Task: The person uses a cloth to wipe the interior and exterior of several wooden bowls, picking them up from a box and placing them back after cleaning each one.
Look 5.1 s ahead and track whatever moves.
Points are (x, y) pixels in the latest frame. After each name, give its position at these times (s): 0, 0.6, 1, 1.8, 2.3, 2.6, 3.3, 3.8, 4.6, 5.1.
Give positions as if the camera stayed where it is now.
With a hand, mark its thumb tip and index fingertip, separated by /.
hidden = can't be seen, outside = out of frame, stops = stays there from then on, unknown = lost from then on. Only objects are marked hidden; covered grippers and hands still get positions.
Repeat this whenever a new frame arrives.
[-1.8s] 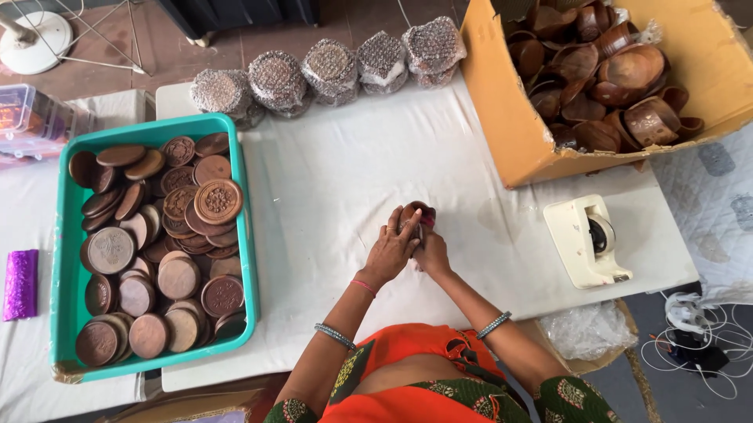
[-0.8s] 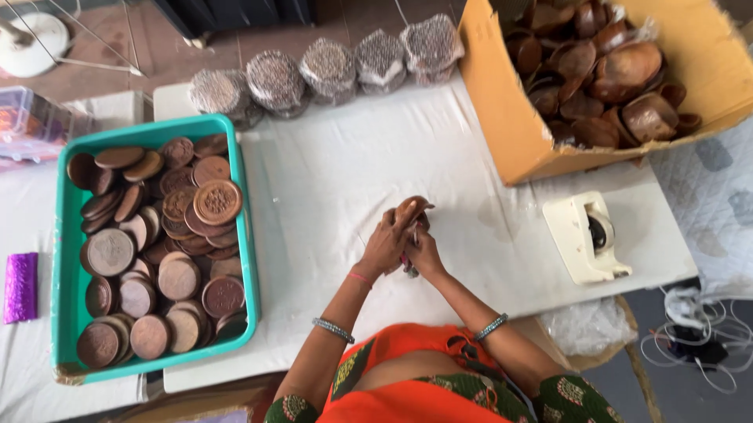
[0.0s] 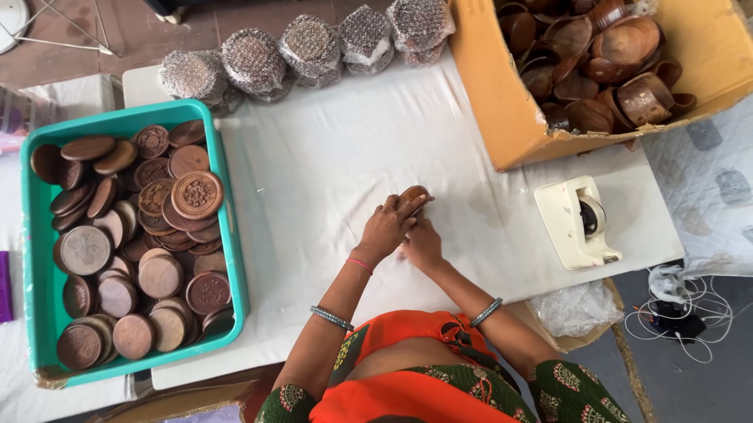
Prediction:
round wooden bowl: (412, 202) (406, 199) (404, 194) (397, 201) (395, 200) (394, 198) (384, 201) (381, 203) (379, 204) (373, 213)
pink patterned cloth: (405, 244) (406, 238) (402, 230) (395, 229) (395, 214) (393, 230) (391, 237) (388, 223) (390, 221) (401, 239)
left hand: (413, 221)/(424, 195) (407, 213)/(415, 187) (402, 207)/(403, 180) (391, 222)/(379, 186) (389, 218)/(380, 183) (389, 216)/(380, 181) (387, 211)/(381, 181) (382, 217)/(376, 184) (381, 213)/(375, 183) (363, 208)/(358, 184)
right hand: (408, 235)/(408, 223) (406, 235)/(402, 221) (399, 234)/(405, 220) (390, 229)/(389, 206) (396, 226)/(393, 206) (387, 234)/(380, 218) (387, 237)/(387, 225) (389, 230)/(383, 220) (387, 215)/(386, 198) (406, 242)/(397, 228)

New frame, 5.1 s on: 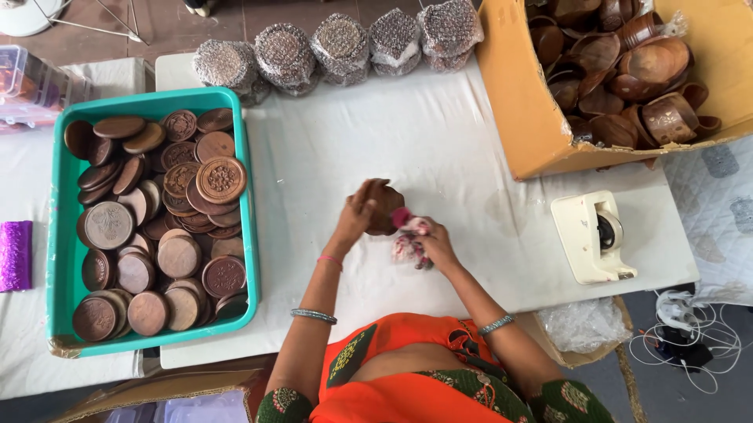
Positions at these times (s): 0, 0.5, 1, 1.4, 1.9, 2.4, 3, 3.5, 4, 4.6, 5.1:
round wooden bowl: (385, 209) (368, 208) (366, 212) (365, 214) (366, 221) (365, 219) (369, 222) (357, 217) (379, 203) (389, 200) (388, 199)
pink patterned cloth: (411, 237) (438, 243) (394, 223) (382, 200) (399, 236) (399, 222) (402, 227) (383, 212) (392, 221) (402, 219) (387, 247)
left hand: (375, 204)/(372, 180) (369, 221)/(352, 199) (372, 244)/(380, 234) (369, 247)/(381, 236) (382, 259)/(384, 237) (374, 252)/(382, 238) (372, 253)/(381, 241) (356, 239)/(334, 229) (380, 219)/(369, 185) (390, 221)/(387, 185) (387, 217)/(382, 182)
right hand: (415, 241)/(407, 226) (450, 227)/(443, 229) (397, 236)/(398, 210) (388, 206)/(380, 191) (393, 229)/(400, 226) (398, 217)/(401, 206) (402, 223)/(406, 213) (380, 211)/(383, 200) (398, 225)/(391, 201) (400, 225)/(398, 215) (391, 241)/(381, 223)

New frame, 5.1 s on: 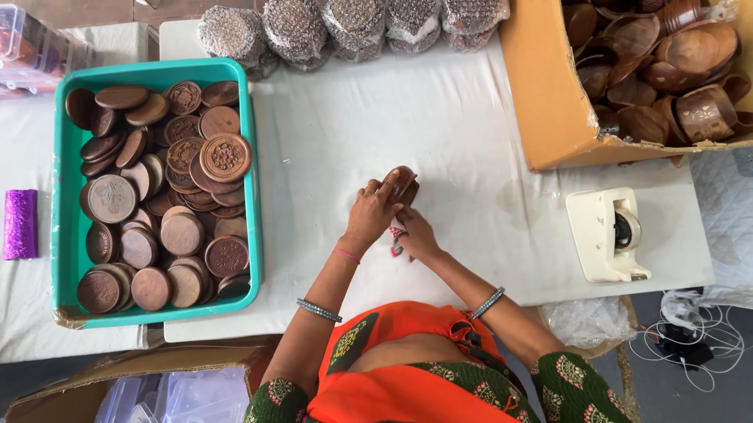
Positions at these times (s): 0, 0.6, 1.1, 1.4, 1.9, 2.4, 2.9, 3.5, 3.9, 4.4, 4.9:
round wooden bowl: (401, 189) (403, 185) (403, 186) (400, 183) (396, 183) (392, 186) (392, 185) (394, 184) (391, 186) (389, 188) (376, 194)
pink patterned cloth: (398, 237) (396, 226) (390, 233) (394, 226) (391, 203) (396, 211) (387, 222) (416, 204) (404, 180) (399, 177) (405, 193)
left hand: (399, 208)/(396, 171) (401, 199)/(397, 163) (396, 202)/(389, 167) (395, 204)/(378, 168) (386, 202)/(369, 166) (395, 199)/(380, 166) (393, 197)/(383, 163) (397, 197)/(387, 163) (391, 196)/(380, 163) (390, 201)/(379, 167) (364, 201)/(356, 180)
right hand: (402, 232)/(392, 213) (395, 233)/(395, 211) (383, 228)/(388, 208) (388, 223)/(392, 205) (389, 207)/(390, 184) (392, 215)/(396, 195) (385, 221)/(384, 201) (399, 217)/(392, 200) (403, 196)/(412, 170) (402, 184)/(405, 173) (405, 197)/(414, 196)

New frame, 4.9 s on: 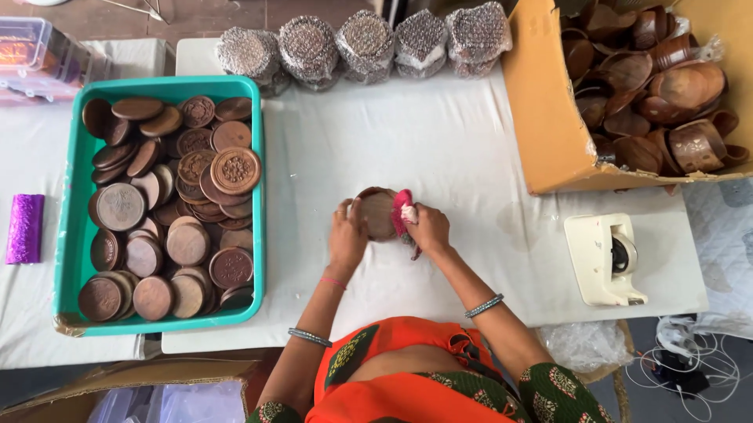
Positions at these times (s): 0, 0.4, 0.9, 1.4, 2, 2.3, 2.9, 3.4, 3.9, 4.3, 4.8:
round wooden bowl: (376, 214) (383, 212) (380, 216) (379, 220) (370, 224) (367, 226) (379, 249) (372, 215) (382, 234) (372, 241) (387, 244)
pink patterned cloth: (405, 214) (446, 234) (396, 199) (370, 190) (380, 192) (371, 193) (384, 224) (391, 210) (378, 205) (387, 212) (383, 211)
left hand: (365, 221)/(358, 200) (395, 241)/(396, 232) (386, 226)/(392, 219) (373, 234)/(378, 227) (365, 217)/(375, 207) (364, 233)/(370, 223) (391, 259)/(382, 244) (387, 248)/(380, 241) (378, 265)/(383, 250) (382, 261)/(384, 253) (379, 271)/(383, 268)
right hand: (405, 218)/(414, 217) (451, 230)/(460, 215) (395, 234)/(396, 212) (372, 187)/(373, 188) (372, 225)/(367, 206) (364, 213)/(360, 196) (389, 224)/(383, 222) (381, 231)/(380, 212) (375, 203)/(372, 204) (373, 241)/(369, 223) (382, 214)/(380, 212)

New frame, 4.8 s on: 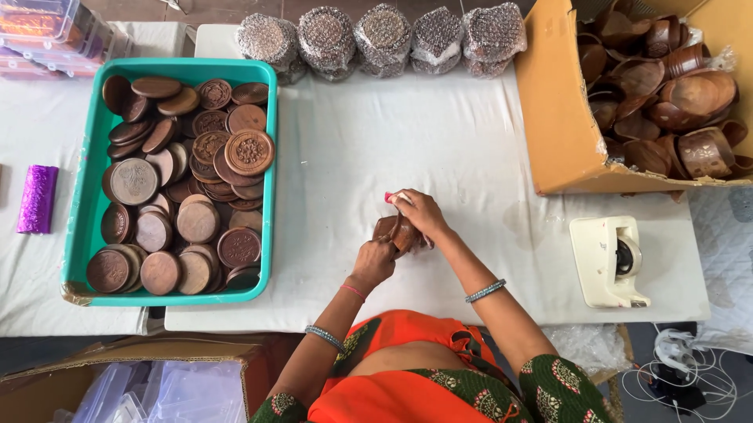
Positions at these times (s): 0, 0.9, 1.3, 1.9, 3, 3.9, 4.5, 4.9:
round wooden bowl: (398, 233) (408, 232) (391, 217) (373, 222) (389, 230) (395, 222) (398, 217) (392, 205)
pink patterned cloth: (397, 199) (421, 202) (412, 211) (398, 206) (393, 207) (400, 202) (400, 210) (390, 198)
left hand: (388, 259)/(392, 256) (406, 259)/(404, 222) (377, 211)/(385, 210) (348, 223)/(358, 216) (376, 236)/(380, 231) (408, 247)/(401, 234) (417, 245)/(408, 236) (410, 235)/(405, 229)
right hand: (395, 201)/(393, 200) (415, 198)/(413, 200) (412, 199)/(410, 195) (387, 213)/(389, 193) (391, 202)/(387, 197) (396, 220)/(391, 204) (396, 208)/(395, 202) (387, 208)/(386, 198)

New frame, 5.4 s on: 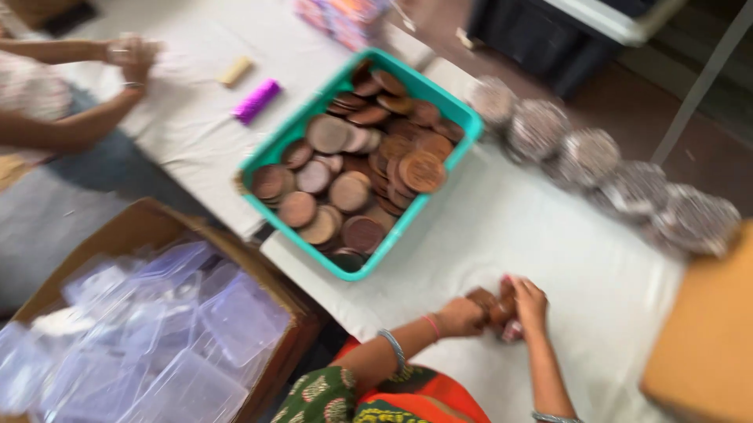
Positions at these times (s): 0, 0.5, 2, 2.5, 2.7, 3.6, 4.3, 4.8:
round wooden bowl: (493, 308) (484, 289) (491, 303) (491, 303) (491, 303) (491, 303) (505, 287) (528, 301)
pink patterned cloth: (511, 315) (494, 318) (515, 363) (514, 365) (520, 368) (536, 334) (487, 290) (498, 314)
left hand: (481, 332)/(483, 325) (478, 319)/(469, 311) unknown
right hand: (515, 281)/(509, 277) (506, 279)/(503, 271) (536, 357)/(542, 354) (536, 362)/(544, 359) (540, 364)/(550, 362) (533, 332)/(549, 326) (470, 290)/(482, 281) (478, 308)/(500, 299)

